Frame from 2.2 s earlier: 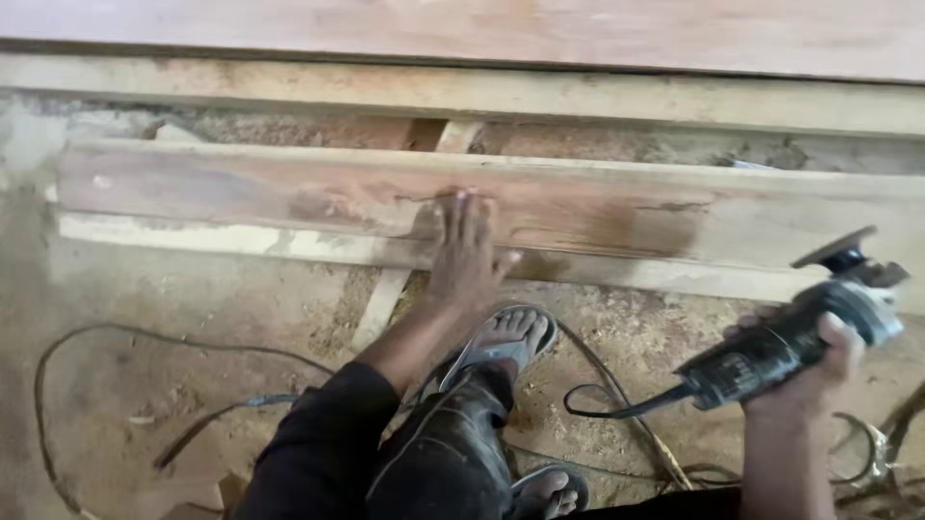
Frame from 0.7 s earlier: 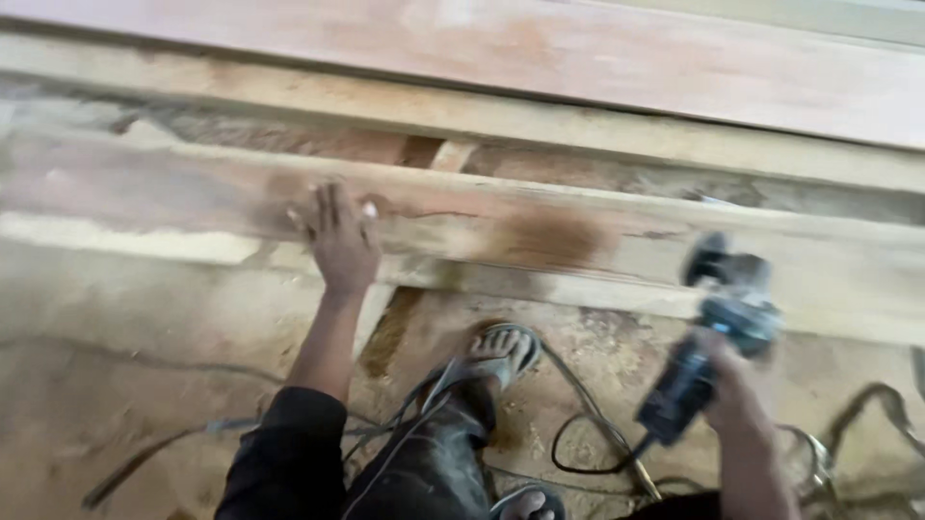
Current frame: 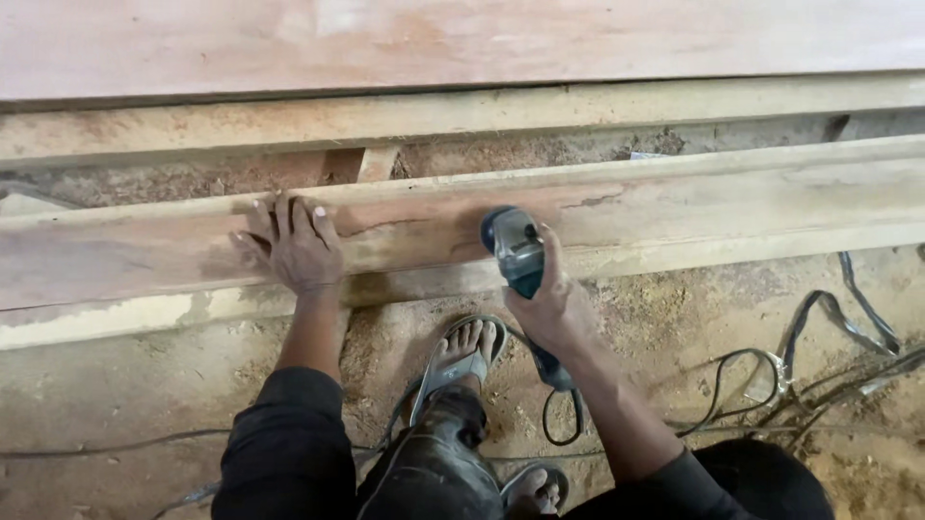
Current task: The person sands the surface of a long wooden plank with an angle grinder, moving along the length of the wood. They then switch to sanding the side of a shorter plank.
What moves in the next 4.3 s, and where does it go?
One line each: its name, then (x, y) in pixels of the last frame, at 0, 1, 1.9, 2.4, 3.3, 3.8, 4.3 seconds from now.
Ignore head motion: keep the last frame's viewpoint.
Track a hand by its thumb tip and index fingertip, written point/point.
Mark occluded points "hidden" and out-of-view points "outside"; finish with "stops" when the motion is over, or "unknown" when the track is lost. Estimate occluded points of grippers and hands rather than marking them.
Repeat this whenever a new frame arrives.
corded teal angle grinder: (526, 277) (531, 277) (494, 270) (610, 252) (535, 259) (566, 247) (536, 244)
right hand: (497, 293)/(534, 230) (510, 293)/(535, 235) (468, 288)/(494, 224) (585, 250)/(623, 206) (516, 269)/(545, 215) (541, 252)/(575, 202) (523, 250)/(547, 200)

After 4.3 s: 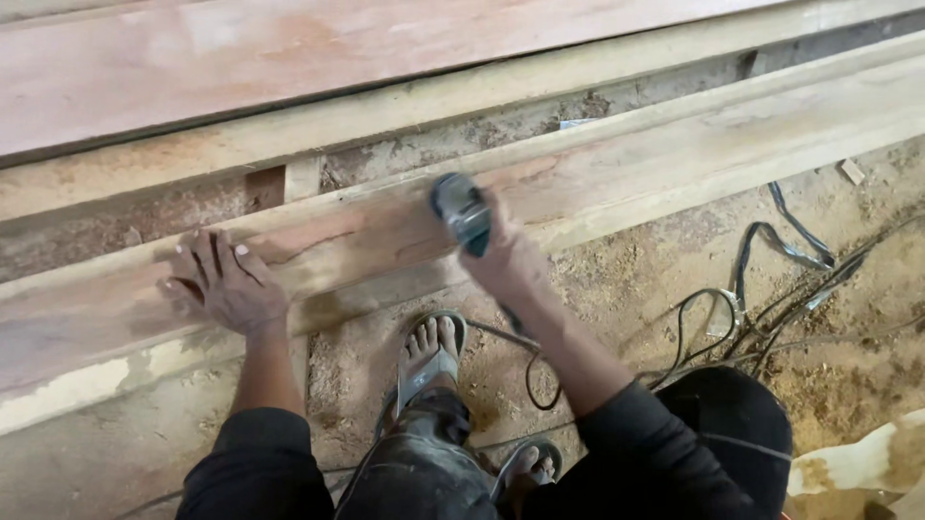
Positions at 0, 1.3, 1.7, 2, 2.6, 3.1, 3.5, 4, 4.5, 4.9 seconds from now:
corded teal angle grinder: (476, 237) (566, 223) (560, 221) (617, 209) (494, 241) (442, 272) (497, 264) (492, 280) (463, 286) (406, 305)
right hand: (464, 245)/(478, 191) (546, 214)/(575, 181) (547, 208)/(562, 176) (604, 207)/(633, 162) (485, 247)/(499, 193) (430, 292)/(440, 232) (486, 279)/(501, 225) (483, 295)/(499, 236) (454, 304)/(466, 244) (398, 329)/(408, 263)

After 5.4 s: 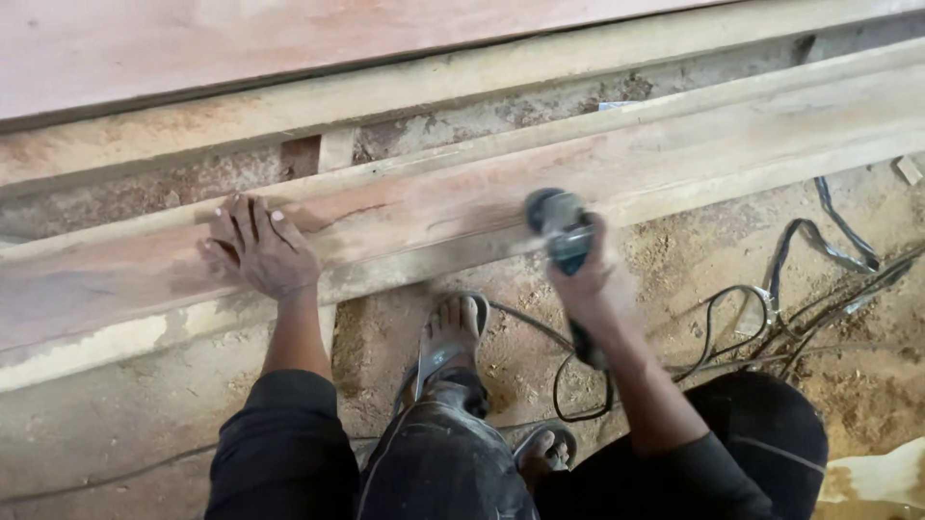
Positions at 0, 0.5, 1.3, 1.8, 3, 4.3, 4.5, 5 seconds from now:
corded teal angle grinder: (571, 257) (574, 260) (628, 251) (598, 250) (718, 279) (534, 262) (505, 261) (602, 255)
left hand: (275, 213)/(259, 197) (274, 214)/(259, 198) (271, 214)/(260, 196) (267, 214)/(259, 198) (502, 247)/(497, 204) (272, 209)/(237, 196) (276, 212)/(244, 199) (270, 212)/(249, 200)
right hand: (546, 268)/(578, 214) (554, 274)/(581, 220) (611, 257)/(640, 214) (586, 254)/(610, 207) (702, 245)/(765, 233) (519, 279)/(539, 218) (494, 280)/(512, 220) (591, 256)/(616, 215)

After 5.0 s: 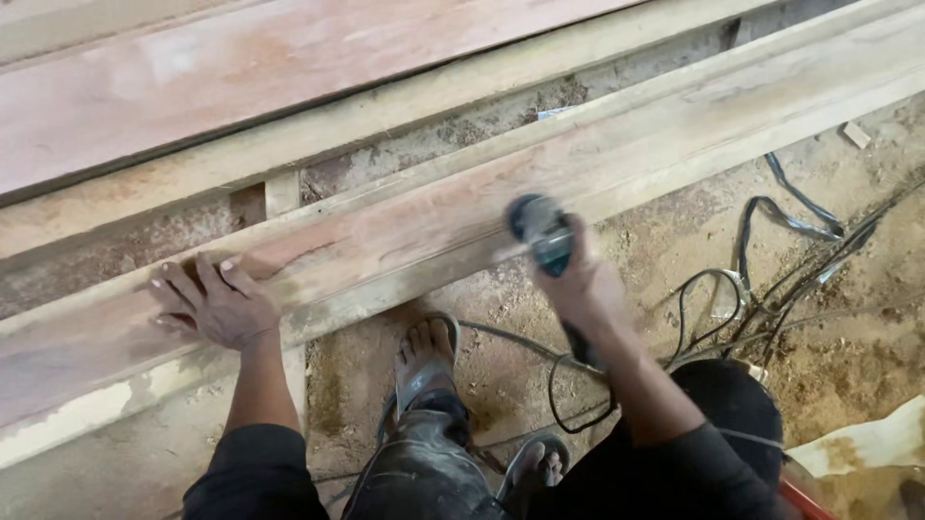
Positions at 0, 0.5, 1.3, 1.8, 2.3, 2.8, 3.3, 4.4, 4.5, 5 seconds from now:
corded teal angle grinder: (554, 260) (564, 241) (590, 205) (489, 215) (609, 180) (665, 165) (564, 214) (629, 207) (649, 202) (543, 246)
right hand: (543, 262)/(560, 218) (549, 244)/(568, 197) (570, 201)/(591, 160) (493, 217)/(495, 166) (599, 189)/(624, 136) (653, 169)/(687, 121) (565, 225)/(576, 163) (622, 217)/(638, 165) (639, 210)/(665, 158) (543, 259)/(556, 201)

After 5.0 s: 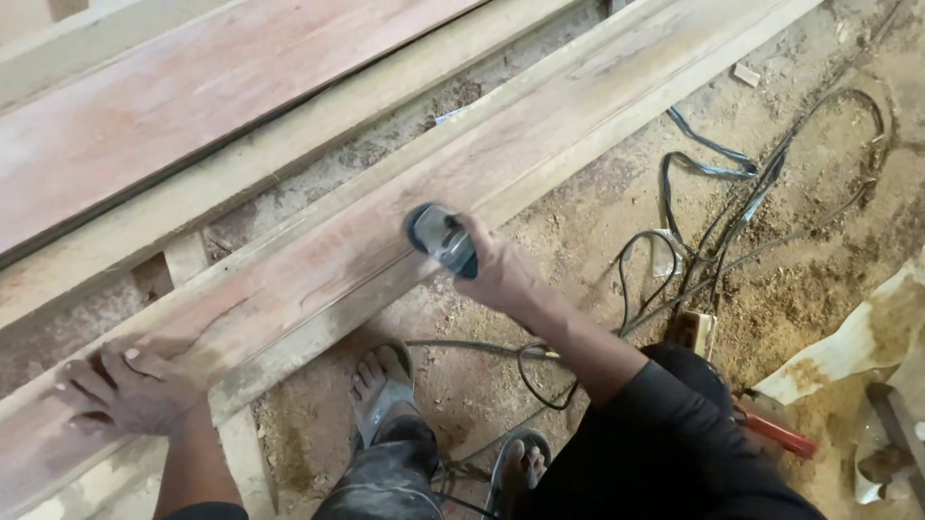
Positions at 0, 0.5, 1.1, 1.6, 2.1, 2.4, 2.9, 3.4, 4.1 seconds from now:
corded teal angle grinder: (460, 257) (533, 213) (494, 239) (328, 338) (491, 249) (383, 299) (240, 363) (197, 415) (165, 422)
left hand: (123, 354)/(110, 343) (123, 353)/(108, 344) (124, 349)/(106, 341) (124, 354)/(107, 341) (127, 352)/(101, 342) (109, 442)/(48, 461) (187, 516)/outside (190, 515)/outside (201, 507)/outside
right hand: (463, 270)/(462, 210) (525, 217)/(528, 172) (483, 249)/(484, 199) (336, 360)/(322, 292) (476, 257)/(484, 203) (377, 330)/(371, 265) (254, 393)/(213, 331) (205, 442)/(162, 381) (179, 448)/(129, 396)

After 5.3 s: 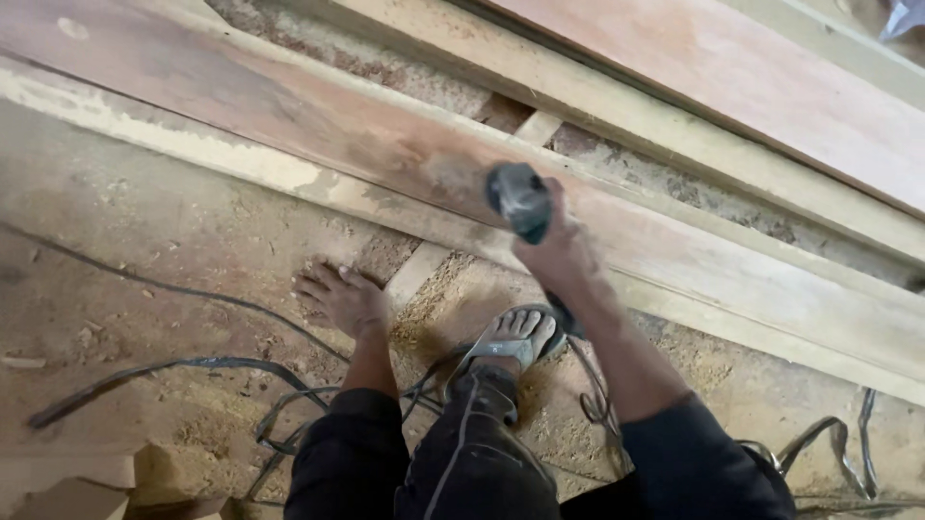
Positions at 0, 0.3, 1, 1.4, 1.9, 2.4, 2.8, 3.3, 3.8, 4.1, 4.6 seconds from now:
corded teal angle grinder: (530, 227) (631, 286) (682, 322) (570, 275) (493, 225) (445, 209) (440, 215) (433, 212) (433, 207) (465, 216) (490, 222)
left hand: (343, 271)/(315, 263) (339, 270)/(310, 265) (488, 232)/(473, 196) (359, 265)/(320, 262) (360, 264)/(327, 256) (364, 266)/(329, 259) stops
right hand: (505, 243)/(535, 183) (602, 276)/(651, 231) (677, 306)/(724, 271) (538, 283)/(573, 223) (475, 237)/(496, 174) (431, 228)/(447, 166) (426, 234)/(444, 170) (420, 232)/(437, 170) (421, 225)/(435, 160) (444, 234)/(463, 172) (470, 233)/(492, 174)

